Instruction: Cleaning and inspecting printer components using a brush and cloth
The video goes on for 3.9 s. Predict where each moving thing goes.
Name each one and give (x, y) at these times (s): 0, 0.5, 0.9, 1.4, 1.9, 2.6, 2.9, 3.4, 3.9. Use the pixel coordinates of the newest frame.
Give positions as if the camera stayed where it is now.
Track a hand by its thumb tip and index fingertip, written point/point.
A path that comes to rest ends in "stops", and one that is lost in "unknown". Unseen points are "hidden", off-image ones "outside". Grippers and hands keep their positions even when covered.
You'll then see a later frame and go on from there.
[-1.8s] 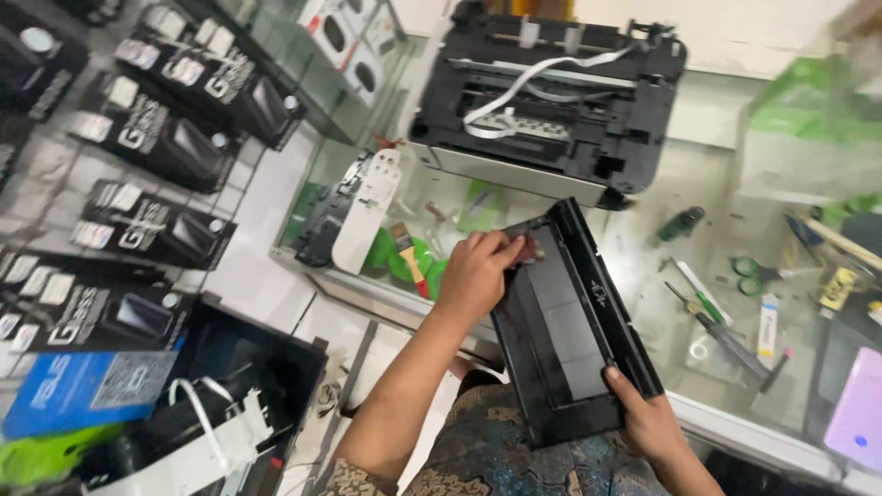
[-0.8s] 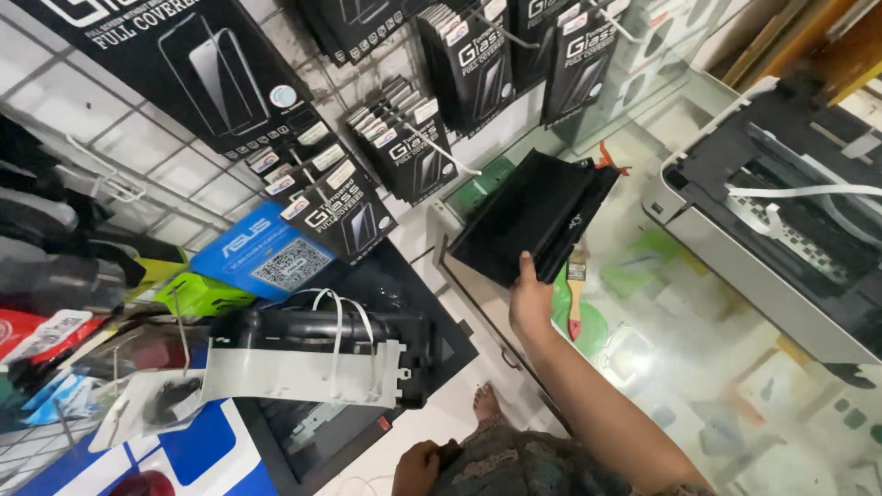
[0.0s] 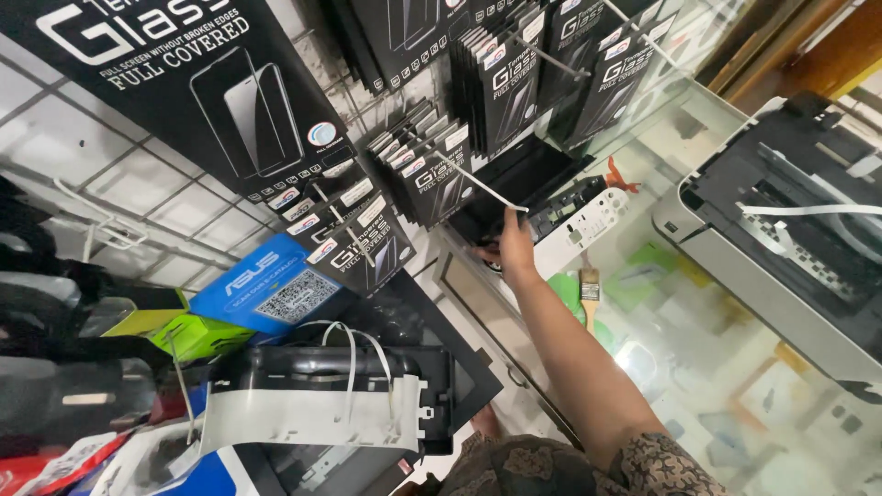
maroon cleaning cloth: (437, 480) (426, 484) outside outside outside outside (641, 461) (647, 421) (697, 378)
black and white printer side cover: (328, 400) (328, 400) (328, 400) (349, 402) (548, 387) (703, 420) (740, 432) (670, 373) (686, 297)
white ribbon cable: (353, 358) (353, 358) (353, 358) (359, 381) (545, 375) (728, 440) (783, 439) (664, 468) (676, 461)
right hand: (509, 200)/(512, 214) (513, 203)/(518, 204) (477, 324)/(480, 323) (461, 404)/(456, 391) (647, 395)/(630, 375) outside outside outside/(817, 493) (744, 488)/(749, 457)

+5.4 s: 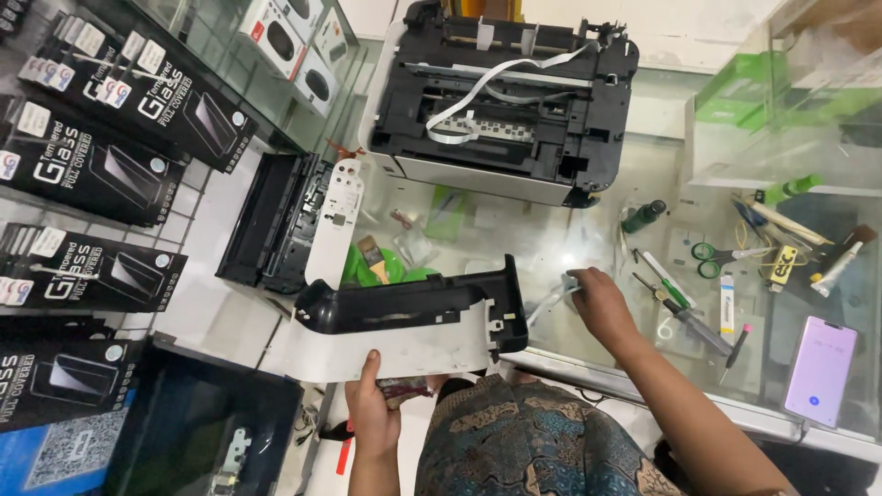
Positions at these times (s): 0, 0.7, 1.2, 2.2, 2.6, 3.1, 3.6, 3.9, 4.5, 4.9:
maroon cleaning cloth: (407, 389) (430, 410) (454, 361) (454, 317) (443, 273) (407, 234) stops
black and white printer side cover: (402, 325) (452, 336) (487, 290) (515, 274) stops
white ribbon cable: (549, 300) (526, 59) (505, 110) stops
small dark green spray bottle: (644, 215) (644, 215) (644, 215) (644, 215) (644, 215) (657, 241) (544, 352) (554, 349) (484, 299) (481, 292)
left hand: (375, 353)/(374, 387) (405, 360)/(390, 399) (445, 309)/(446, 323) (442, 318)/(441, 305) (424, 274)/(431, 265) (456, 311)/(459, 291) (551, 375)/(538, 371) (560, 373)/(549, 368) (484, 315)/(478, 291) (486, 310)/(476, 288)
right hand: (577, 295)/(570, 274) (521, 23)/outside (596, 207)/(596, 189) (610, 287)/(613, 281) (660, 243)/(682, 229) (655, 242)/(671, 224) (556, 340)/(537, 334) (562, 327)/(544, 335) (563, 349)/(548, 353) (568, 348)/(553, 352)

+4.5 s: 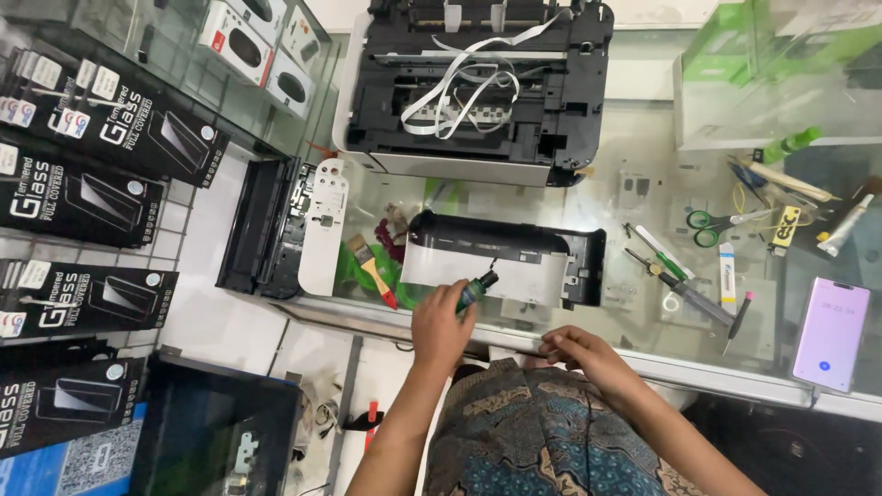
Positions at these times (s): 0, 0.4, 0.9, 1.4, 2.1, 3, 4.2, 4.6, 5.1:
black and white printer side cover: (503, 259) (503, 259) (503, 259) (503, 259) (503, 259) (488, 263) stops
small dark green spray bottle: (474, 291) (472, 283) (523, 310) (615, 177) stops
paintbrush with red-tipped wooden handle: (371, 269) (371, 269) (371, 269) (366, 264) (396, 330) (465, 288) (484, 282) (505, 273) (512, 256)
left hand: (474, 306)/(467, 283) (476, 301)/(466, 280) (520, 335)/(514, 304) (391, 284)/(357, 270) (408, 354)/(404, 338) (480, 298)/(472, 279) (495, 292)/(500, 295) (512, 277)/(518, 274) (516, 265)/(519, 255)
right hand: (554, 336)/(541, 340) (560, 335)/(546, 339) (525, 321)/(525, 293) (611, 173)/(632, 137) (617, 200)/(683, 159) (573, 306)/(581, 282) (568, 319)/(574, 287) (564, 317)/(571, 285) (565, 317)/(608, 256)

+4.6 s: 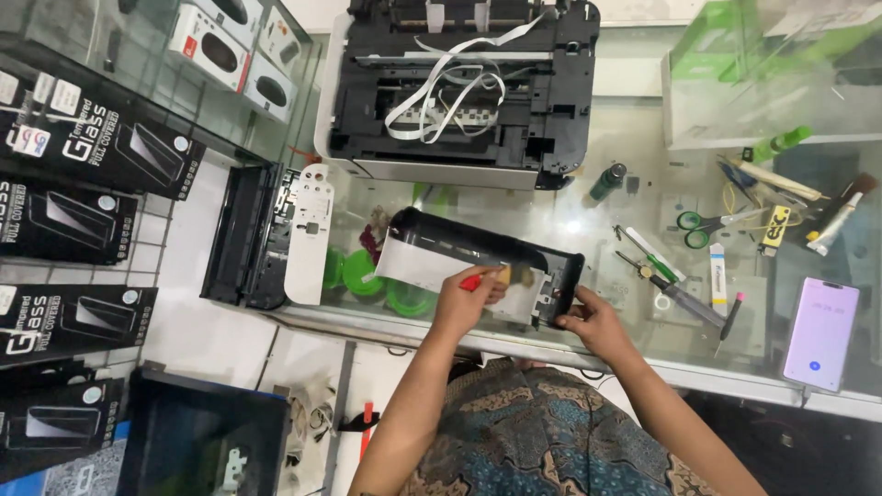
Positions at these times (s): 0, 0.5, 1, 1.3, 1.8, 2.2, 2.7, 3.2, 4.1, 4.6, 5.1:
black and white printer side cover: (477, 267) (479, 263) (482, 259) (483, 257) (484, 259) (485, 259) (483, 255) (482, 250) (477, 263) (453, 278) (446, 292)
paintbrush with red-tipped wooden handle: (496, 277) (503, 259) (508, 268) (488, 265) (449, 257) (417, 234) (452, 252) (530, 259) (533, 248) (509, 298) (499, 326)
left hand: (503, 281)/(509, 278) (507, 269)/(509, 258) (510, 287)/(514, 265) (493, 288)/(496, 262) (451, 252)/(453, 246) (425, 233)/(416, 216) (468, 247)/(471, 246) (537, 272)/(548, 264) (537, 256)/(549, 246) (531, 309)/(546, 299) (518, 327)/(536, 324)
right hand: (556, 318)/(563, 285) (558, 319)/(600, 256) (557, 321)/(597, 254) (556, 320)/(598, 253) (556, 319)/(598, 253) (556, 317)/(598, 253) (553, 317)/(595, 250) (554, 320)/(597, 253) (584, 280)/(589, 252) (575, 310)/(566, 297) (594, 322)/(559, 317)

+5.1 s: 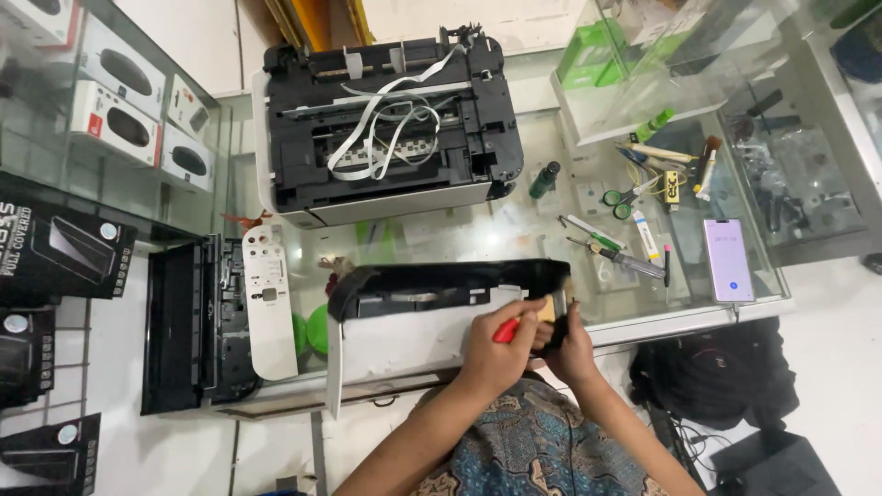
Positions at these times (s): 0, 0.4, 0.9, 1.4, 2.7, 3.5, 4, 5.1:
black and white printer side cover: (444, 317) (453, 285) (464, 282) (458, 292) (458, 280) (461, 297) (459, 297) (463, 291)
paintbrush with red-tipped wooden handle: (532, 316) (512, 326) (535, 337) (498, 350) (496, 322) (474, 313) (479, 303) (465, 308)
left hand: (532, 320)/(546, 312) (517, 325)/(533, 319) (548, 345)/(552, 330) (510, 364)/(529, 351) (501, 319)/(505, 319) (476, 306)/(479, 308) (485, 310)/(485, 311) (464, 305)/(465, 310)
right hand: (574, 303)/(543, 310) (580, 298)/(566, 285) (583, 314)/(583, 268) (577, 323)/(578, 274) (581, 307)/(572, 281) (559, 296)/(557, 281) stops

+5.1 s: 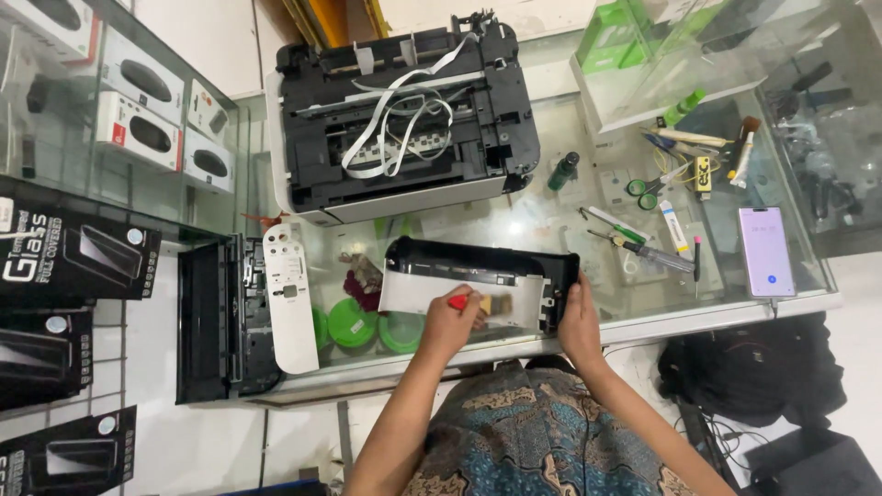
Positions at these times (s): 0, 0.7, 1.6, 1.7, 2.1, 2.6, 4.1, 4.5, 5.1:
black and white printer side cover: (478, 285) (479, 284) (485, 279) (486, 282) (485, 280) (533, 278) (540, 272) (513, 270) (495, 246)
paintbrush with red-tipped wooden handle: (480, 303) (447, 300) (410, 287) (394, 286) (389, 292) (432, 311) (460, 283) (455, 283) (453, 290)
left hand: (478, 300)/(479, 305) (451, 293)/(449, 301) (407, 280)/(407, 286) (399, 280)/(398, 286) (393, 286)/(391, 284) (425, 299)/(434, 310) (468, 283)/(472, 275) (463, 278)/(463, 277) (459, 286)/(463, 285)
right hand: (579, 287)/(577, 269) (578, 287)/(578, 272) (579, 287)/(580, 272) (579, 286)/(578, 272) (577, 286)/(576, 272) (644, 301)/(641, 252) (568, 305)/(573, 311) (548, 305)/(543, 276) (526, 293)/(532, 291)

